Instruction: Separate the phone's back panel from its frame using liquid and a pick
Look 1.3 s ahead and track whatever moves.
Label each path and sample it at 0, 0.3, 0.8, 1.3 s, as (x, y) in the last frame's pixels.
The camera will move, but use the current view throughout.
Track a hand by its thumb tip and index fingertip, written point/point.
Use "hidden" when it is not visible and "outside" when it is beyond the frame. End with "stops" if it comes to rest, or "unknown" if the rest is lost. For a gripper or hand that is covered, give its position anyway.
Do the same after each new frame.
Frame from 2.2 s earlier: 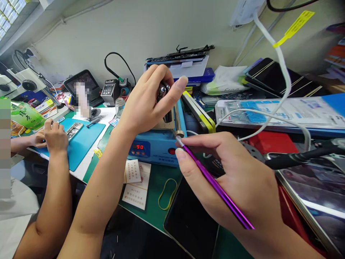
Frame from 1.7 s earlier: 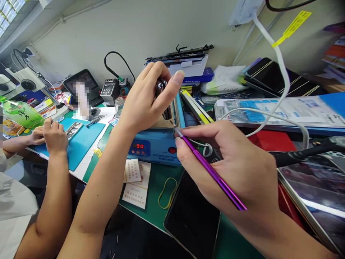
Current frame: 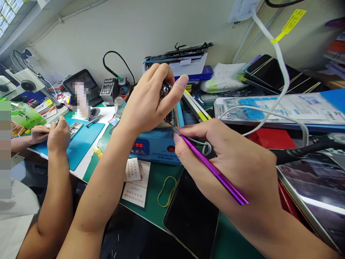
left hand: (194, 81)/(171, 90) (191, 82)/(171, 90) (188, 83)/(169, 91) (191, 84)/(177, 95)

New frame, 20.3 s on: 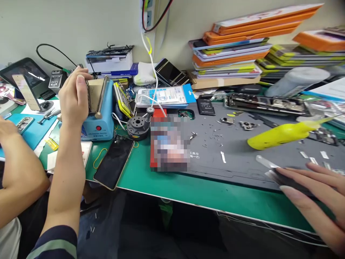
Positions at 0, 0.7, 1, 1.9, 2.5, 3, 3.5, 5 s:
left hand: (79, 78)/(91, 78) (81, 79)/(93, 77) (81, 77)/(94, 72) (79, 83)/(92, 84) (83, 85)/(93, 84) (83, 81)/(92, 81) (82, 84)/(93, 79) (85, 85)/(97, 80)

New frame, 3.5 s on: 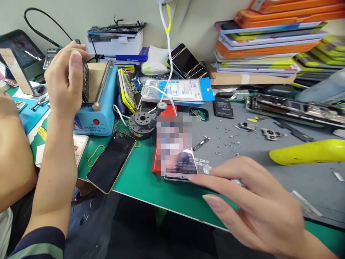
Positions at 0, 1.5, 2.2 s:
left hand: (74, 61)/(91, 58) (77, 61)/(96, 58) (79, 62)/(100, 57)
right hand: (205, 187)/(193, 177) (205, 141)/(176, 141) (207, 153)/(180, 145)

